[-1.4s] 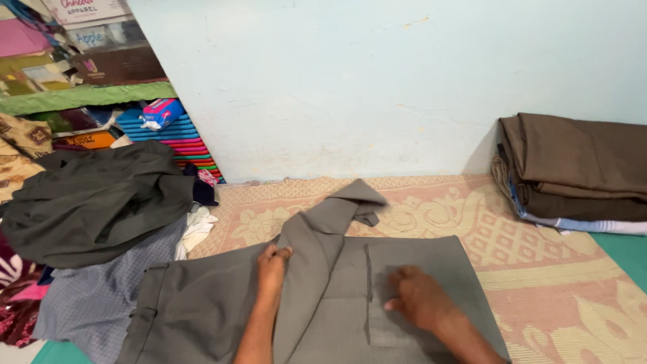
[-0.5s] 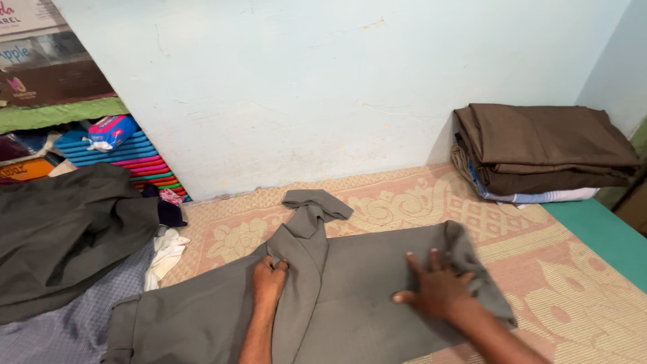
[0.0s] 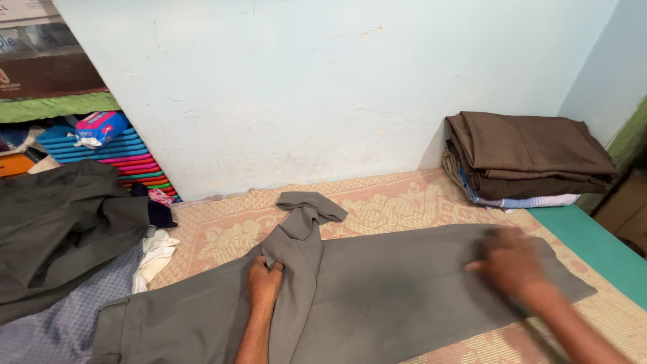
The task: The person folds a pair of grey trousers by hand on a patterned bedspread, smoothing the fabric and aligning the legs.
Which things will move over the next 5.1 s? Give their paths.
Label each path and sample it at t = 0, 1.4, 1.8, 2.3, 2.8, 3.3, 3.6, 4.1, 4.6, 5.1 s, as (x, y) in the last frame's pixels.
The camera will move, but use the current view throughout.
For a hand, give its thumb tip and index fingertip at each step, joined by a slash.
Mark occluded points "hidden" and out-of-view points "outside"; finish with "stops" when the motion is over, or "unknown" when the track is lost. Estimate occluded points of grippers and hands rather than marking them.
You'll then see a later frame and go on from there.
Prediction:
grey trousers: (329, 301) (358, 293) (334, 300) (335, 305) (335, 306) (339, 303) (341, 301) (339, 302) (339, 301) (334, 306)
left hand: (279, 261)/(266, 259) (359, 317)/(370, 301) (290, 251)/(292, 247) (317, 281)/(311, 275) (300, 271)/(295, 260) (337, 287)/(328, 279) (328, 280)/(324, 281) (322, 273)/(319, 270) (295, 271)/(288, 270) (284, 262)/(282, 263)
right hand: (470, 270)/(481, 247) (345, 237)/(363, 205) (426, 207)/(433, 198) (467, 229)/(478, 225) (479, 216)/(497, 220) (470, 220)/(482, 211) (452, 232)/(474, 204) (503, 222)/(524, 215) (443, 241)/(443, 232) (388, 276)/(387, 271)

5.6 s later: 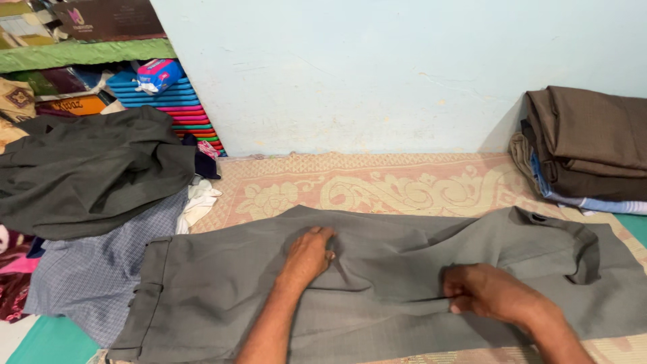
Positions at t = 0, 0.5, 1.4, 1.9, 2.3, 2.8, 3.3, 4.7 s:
grey trousers: (369, 285) (371, 283) (373, 285) (372, 285) (373, 286) (374, 285) (375, 284) (383, 280)
left hand: (331, 254)/(332, 236) (328, 233)/(326, 222) (402, 311)/(400, 290) (394, 298)/(394, 288) (392, 293)/(389, 286) (392, 299)/(387, 288) (403, 341)/(401, 329) (312, 211)/(315, 206)
right hand: (452, 310)/(452, 297) (426, 279)/(410, 264) (422, 279)/(419, 271) (419, 298)/(417, 281) (422, 304)/(416, 281) (428, 293)/(422, 283) (428, 343)/(420, 328) (385, 342)/(380, 333)

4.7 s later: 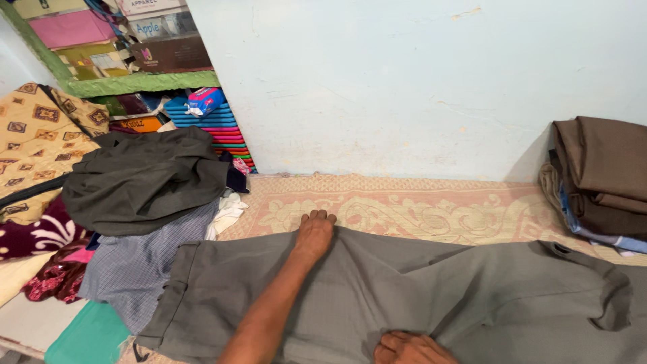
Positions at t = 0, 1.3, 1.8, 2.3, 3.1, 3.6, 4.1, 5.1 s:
left hand: (327, 228)/(330, 223) (222, 284)/(205, 261) (319, 221)/(313, 225) (356, 231)/(347, 240) stops
right hand: (386, 363)/(382, 354) outside outside (419, 348)/(425, 342) (617, 299)/(639, 287) (624, 278)/(634, 278) (609, 279)/(629, 277) outside

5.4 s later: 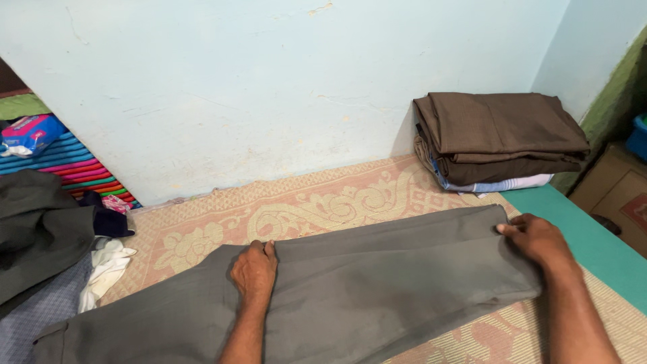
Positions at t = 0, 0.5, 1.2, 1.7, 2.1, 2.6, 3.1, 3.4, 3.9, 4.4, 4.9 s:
grey trousers: (308, 301) (315, 304) (302, 307) (297, 302) (294, 305) (288, 308) (285, 311) (285, 310) (293, 307) stops
left hand: (271, 243)/(261, 254) (276, 259)/(272, 245) (275, 248)/(265, 236) (279, 249)/(271, 241) (279, 250)/(272, 243) (278, 249)/(270, 241) (278, 249)/(270, 241) (278, 249)/(270, 240) (266, 247)/(257, 232) (277, 250)/(259, 238) (274, 248)/(260, 232)
right hand: (500, 229)/(514, 225) (479, 234)/(473, 208) (497, 195)/(505, 179) (530, 276)/(528, 251) (553, 281)/(540, 268) (562, 277)/(557, 259) (397, 340)/(385, 326) (403, 353)/(400, 334) (401, 267)/(409, 232) (425, 245)/(449, 225) (337, 297)/(332, 253)

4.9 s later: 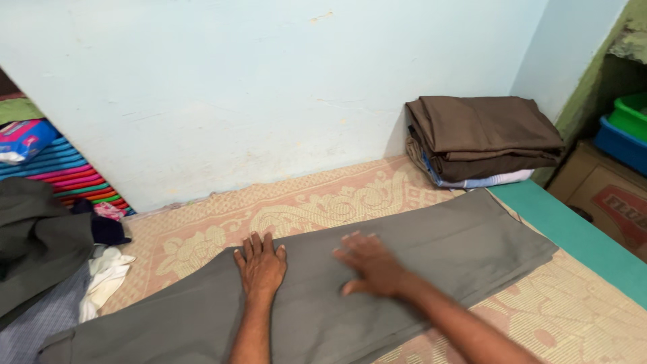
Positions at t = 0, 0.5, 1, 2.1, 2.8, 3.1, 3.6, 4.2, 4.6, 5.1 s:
left hand: (281, 248)/(266, 233) (283, 247)/(266, 233) (283, 247)/(266, 234) (283, 247)/(266, 234) (282, 246)/(265, 233) (281, 247)/(264, 234) (281, 245)/(264, 233) (263, 238)/(260, 230) (296, 252)/(282, 258) (344, 265)/(344, 246)
right hand: (348, 291)/(340, 249) (475, 215)/(494, 197) (475, 216)/(489, 204) (445, 231)/(441, 218) (516, 239)/(536, 230) (529, 243)/(542, 236) (516, 221)/(515, 208) (325, 314)/(320, 291) (353, 300)/(348, 255) (339, 323)/(334, 269)

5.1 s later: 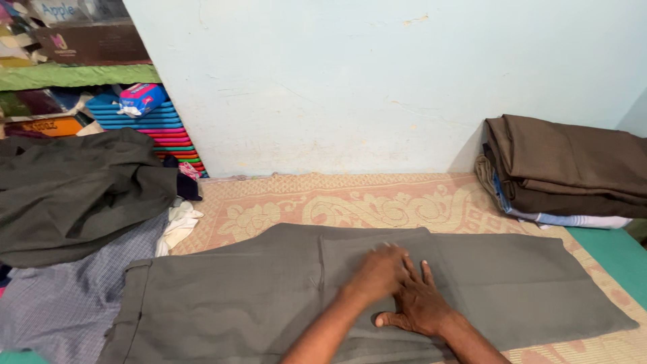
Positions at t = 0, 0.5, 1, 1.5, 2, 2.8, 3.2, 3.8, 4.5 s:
grey trousers: (359, 295) (359, 295) (359, 295) (368, 291) (368, 290) (362, 290) (362, 290) (347, 300) (344, 299)
left hand: (392, 270)/(396, 251) (388, 273)/(371, 243) stops
right hand: (377, 325)/(381, 271) (395, 312)/(403, 265) (490, 264)/(507, 235) (563, 244)/(576, 237) (567, 247)/(573, 225) (503, 269)/(512, 236) (487, 275)/(500, 239) (487, 280)/(512, 250) (336, 291)/(363, 258)

